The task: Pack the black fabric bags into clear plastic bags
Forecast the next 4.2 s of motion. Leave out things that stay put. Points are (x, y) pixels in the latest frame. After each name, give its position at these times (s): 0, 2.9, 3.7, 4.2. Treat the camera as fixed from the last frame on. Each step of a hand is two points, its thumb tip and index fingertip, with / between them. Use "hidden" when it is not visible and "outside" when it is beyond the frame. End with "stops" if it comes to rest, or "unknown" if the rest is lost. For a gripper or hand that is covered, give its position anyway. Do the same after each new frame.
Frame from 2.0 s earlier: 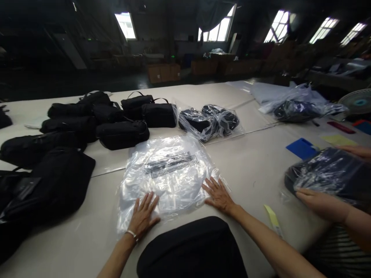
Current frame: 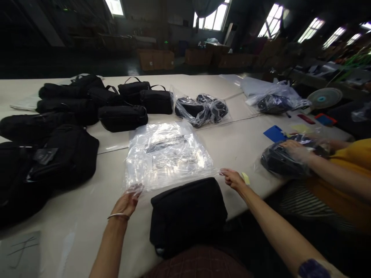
black fabric bag: (188, 215) (184, 188) (180, 180) hidden
clear plastic bag: (169, 158) (191, 199) (185, 192) (181, 178)
left hand: (138, 184)/(138, 186) (199, 220)/(199, 210) (162, 229)/(169, 218) (169, 228)/(170, 221)
right hand: (221, 171)/(223, 172) (239, 220)/(235, 221) (174, 196)/(172, 199) unknown

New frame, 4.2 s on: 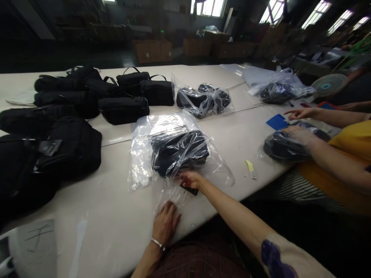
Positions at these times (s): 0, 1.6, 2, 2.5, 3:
black fabric bag: hidden (179, 152) (184, 140) (178, 123) (180, 122)
clear plastic bag: (187, 166) (183, 162) (189, 149) (178, 129) (181, 122)
left hand: (177, 213)/(178, 207) (166, 172)/(163, 173) (171, 158)/(169, 156) (176, 151)/(175, 144) (178, 144)/(181, 146)

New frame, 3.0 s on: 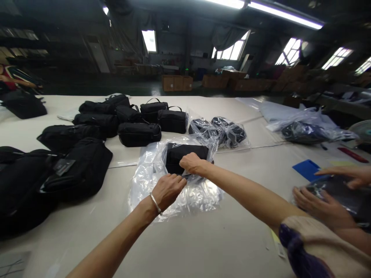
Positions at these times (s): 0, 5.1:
right hand: (184, 169)/(183, 169) (103, 174)/(109, 167)

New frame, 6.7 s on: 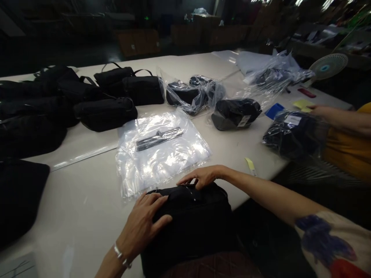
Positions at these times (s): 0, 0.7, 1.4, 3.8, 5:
black fabric bag: (185, 225) (187, 213) (193, 221) (193, 213) (192, 224)
left hand: (170, 215)/(170, 199) (171, 184)/(168, 196) (187, 193)/(190, 194) (151, 192)/(158, 188) (168, 208)/(169, 197)
right hand: (199, 188)/(177, 185) (199, 176)/(198, 175) (209, 178)/(201, 182) unknown

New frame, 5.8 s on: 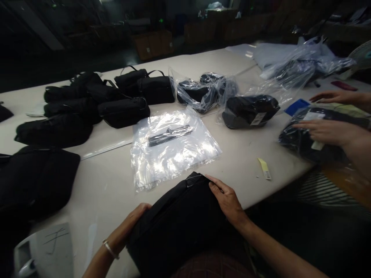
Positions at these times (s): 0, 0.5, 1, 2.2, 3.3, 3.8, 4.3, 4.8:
black fabric bag: (177, 225) hidden (236, 250) (208, 202) (182, 176) stops
clear plastic bag: (174, 147) (174, 147) (174, 147) (174, 147) (170, 144) (170, 144) (174, 151) (186, 186)
left hand: (145, 203)/(153, 212) outside/(212, 260) (186, 208)/(186, 193) (177, 184)/(174, 187) (171, 155)/(171, 158) (151, 166)/(155, 166) (138, 187)/(137, 184) (149, 210)/(153, 206)

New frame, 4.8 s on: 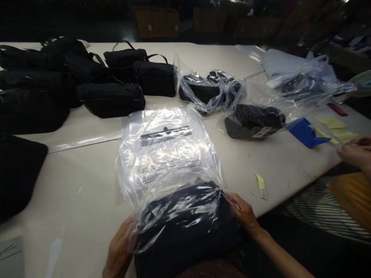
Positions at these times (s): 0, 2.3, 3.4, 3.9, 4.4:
black fabric bag: (187, 228) hidden hidden outside (208, 251)
clear plastic bag: (181, 202) hidden hidden (197, 231) (207, 207)

